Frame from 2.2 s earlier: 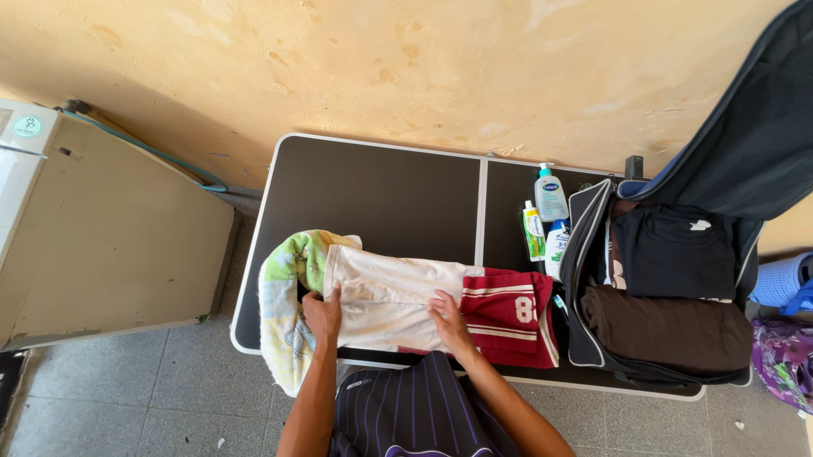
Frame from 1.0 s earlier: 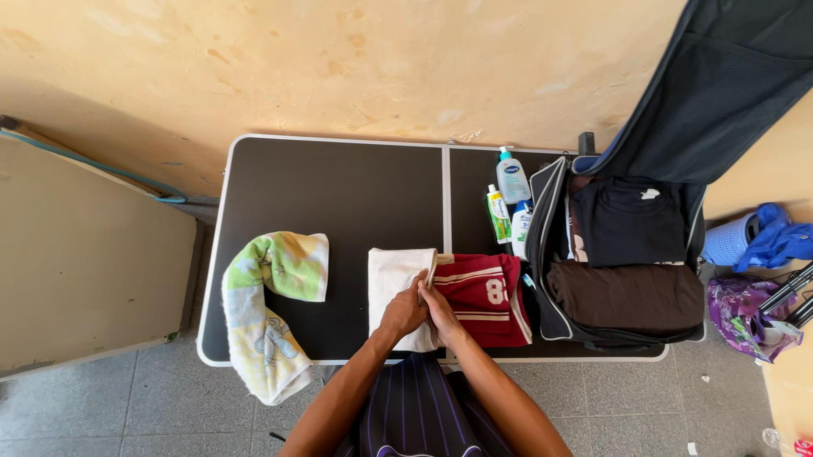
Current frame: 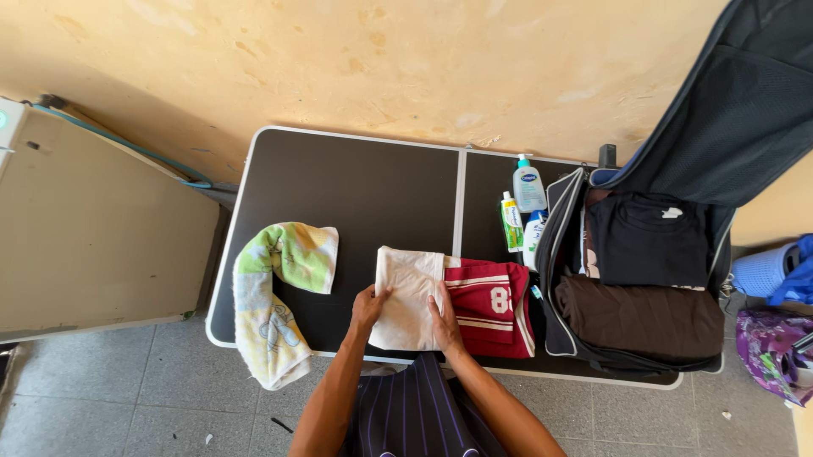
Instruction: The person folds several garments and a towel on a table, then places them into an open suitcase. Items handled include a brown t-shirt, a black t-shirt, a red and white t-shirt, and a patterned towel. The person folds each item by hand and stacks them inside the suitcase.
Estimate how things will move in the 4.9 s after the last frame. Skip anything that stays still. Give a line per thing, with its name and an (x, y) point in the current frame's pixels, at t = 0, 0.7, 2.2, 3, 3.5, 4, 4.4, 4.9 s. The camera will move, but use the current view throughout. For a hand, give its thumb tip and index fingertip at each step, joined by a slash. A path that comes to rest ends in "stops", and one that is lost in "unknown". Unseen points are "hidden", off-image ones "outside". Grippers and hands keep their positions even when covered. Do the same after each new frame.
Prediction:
red and white t-shirt: (451, 302) (393, 297) (430, 296) (396, 298) stops
left hand: (391, 287)/(389, 292) (341, 281)/(337, 273) (417, 308)/(399, 278) (359, 269)/(364, 274) (349, 268)/(348, 268) (359, 276)/(343, 279) (366, 284)/(342, 266) (377, 297)/(354, 274)
right hand: (430, 296)/(442, 278) (360, 295)/(369, 280) (452, 300)/(455, 296) (439, 289)/(451, 275) (428, 259)/(435, 255) (422, 271)/(442, 262) (422, 285)/(440, 265) (404, 294)/(421, 267)

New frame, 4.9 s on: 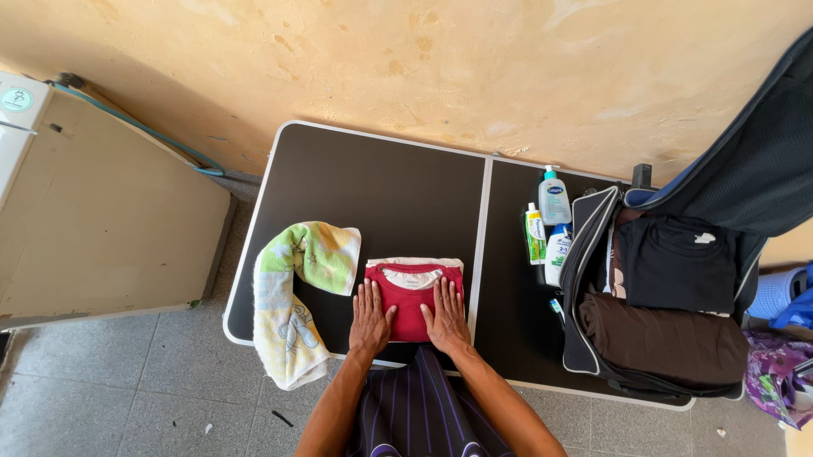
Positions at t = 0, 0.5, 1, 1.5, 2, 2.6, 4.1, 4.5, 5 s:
red and white t-shirt: (412, 301) (413, 305) (419, 302) (429, 276) (431, 275) (464, 272) (724, 297) (699, 274) (694, 275)
left hand: (395, 304)/(373, 280) (383, 287)/(361, 283) (396, 282)/(380, 277) (393, 255)/(377, 254) (397, 250)/(389, 242) (431, 251)/(422, 239) (708, 287)/(684, 276) (668, 257)/(648, 249) (713, 270)/(698, 233)
right hand: (423, 303)/(440, 277) (444, 291)/(466, 285) (457, 280)/(464, 285) (488, 257)/(505, 242) (496, 260)/(487, 251) (526, 268)/(550, 238) (802, 298)/(799, 279) (779, 279)/(776, 264) (711, 265)/(721, 238)

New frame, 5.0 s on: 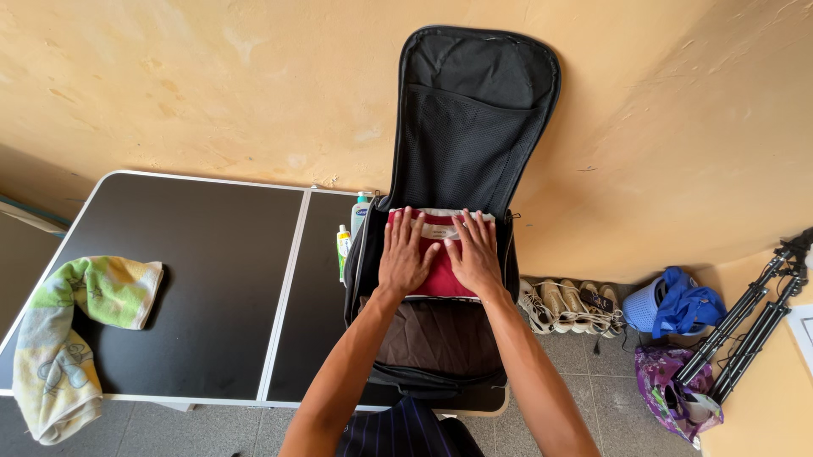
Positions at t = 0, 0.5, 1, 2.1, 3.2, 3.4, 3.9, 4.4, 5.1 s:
left hand: (437, 244)/(419, 213) (443, 246)/(428, 219) (444, 248)/(433, 223) (440, 256)/(433, 230) (421, 264)/(415, 233) (403, 267)/(396, 234) (293, 248)/(293, 225) (185, 251)/(187, 231) (157, 302)/(141, 291)
right hand: (448, 242)/(457, 218) (449, 240)/(459, 218) (448, 242)/(458, 217) (445, 249)/(453, 225) (430, 263)/(446, 232) (408, 271)/(424, 236) (301, 255)/(312, 220) (185, 256)/(196, 224) (167, 294)/(182, 268)

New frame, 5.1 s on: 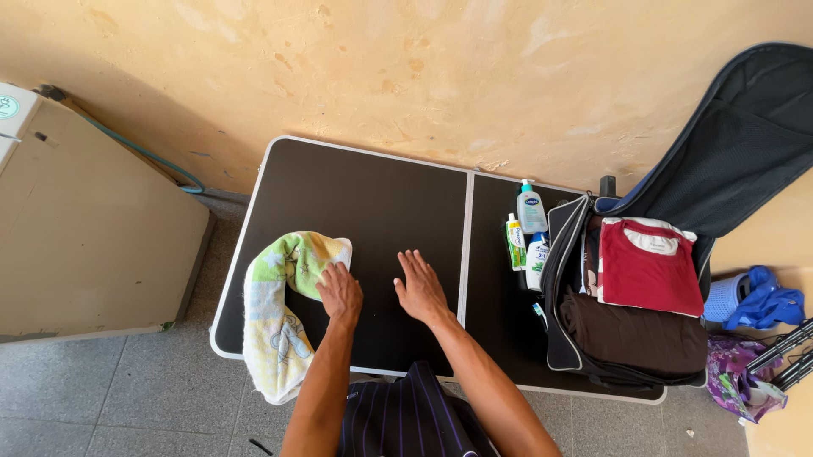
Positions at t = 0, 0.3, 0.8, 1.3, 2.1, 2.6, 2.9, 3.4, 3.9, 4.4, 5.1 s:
pastel patterned towel: (272, 292) (275, 290) (285, 310) (299, 328) (509, 187) (525, 328) (575, 271) (538, 250) (666, 238) (503, 264) (425, 279)
left hand: (355, 281)/(339, 269) (345, 284)/(342, 272) (346, 270)/(343, 267) (364, 252)/(351, 239) (438, 135)/(476, 109) (491, 277)/(487, 197) (485, 245)/(493, 235) (532, 238)/(518, 150) (435, 243)/(434, 222) (322, 153)/(321, 141) (400, 246)/(373, 223)
right hand: (396, 279)/(403, 252) (386, 297)/(391, 271) (352, 305)/(354, 270) (375, 251)/(381, 242) (542, 243)/(536, 204) (589, 188)/(613, 186) (698, 124)/(714, 131) (551, 225)/(566, 176) (786, 171)/(750, 129) (607, 238)/(579, 222) (452, 347)/(468, 341)

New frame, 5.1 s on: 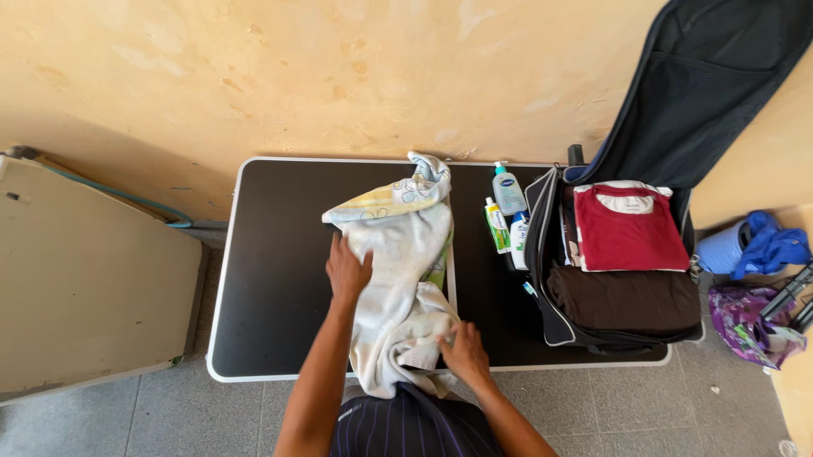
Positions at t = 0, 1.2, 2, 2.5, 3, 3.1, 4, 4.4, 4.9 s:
pastel patterned towel: (400, 279) (398, 293) (392, 266) (400, 264) (394, 245) (393, 252) (393, 254) (396, 262) (393, 262)
left hand: (372, 250)/(343, 231) (326, 249)/(313, 251) (331, 212)/(323, 188) (314, 195)/(307, 191) (316, 152)/(320, 164) (320, 168)/(314, 179) (292, 181)/(290, 174) (303, 208)/(300, 208) (284, 198)/(284, 204)
right hand: (438, 342)/(454, 334) (454, 241)/(455, 254) (438, 251)/(443, 218) (478, 190)/(480, 184) (499, 133)/(493, 145) (496, 146)/(491, 162) (490, 185)/(488, 185) (475, 209)/(476, 210) (481, 217)/(491, 205)

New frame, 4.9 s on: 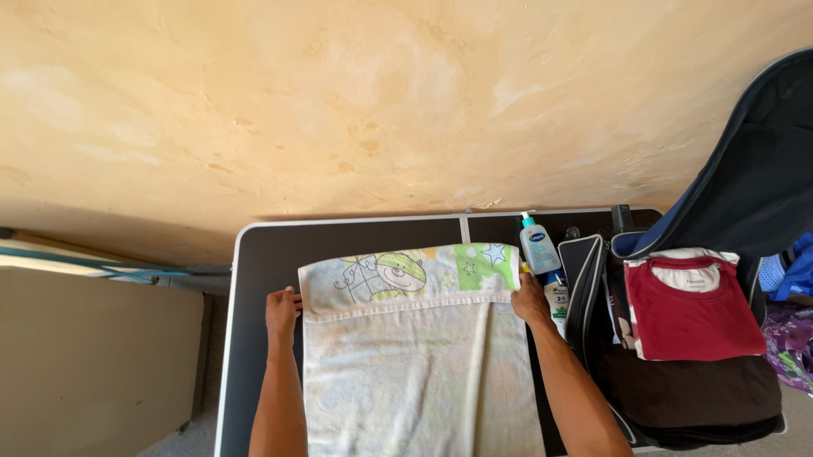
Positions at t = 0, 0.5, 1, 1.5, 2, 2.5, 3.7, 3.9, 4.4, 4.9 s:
pastel patterned towel: (417, 352) (416, 338) (400, 325) (396, 312) (400, 341) (412, 337) (401, 329) (403, 344) (417, 353) (411, 358)
left hand: (291, 287)/(291, 292) (315, 284)/(298, 263) (289, 247)/(287, 245) (275, 222)/(279, 221) (284, 310)/(284, 302) (302, 287)/(283, 288) (283, 267)/(280, 263) (277, 293)/(286, 291) (303, 294)/(283, 291) (305, 294)/(294, 285)
right hand: (511, 290)/(520, 274) (502, 267)/(510, 245) (494, 234)/(502, 233) (505, 208)/(505, 208) (499, 280)/(513, 274) (484, 275)/(503, 275) (522, 237)/(513, 245) (507, 278)/(507, 284) (486, 281)/(512, 278) (486, 281)/(501, 274)

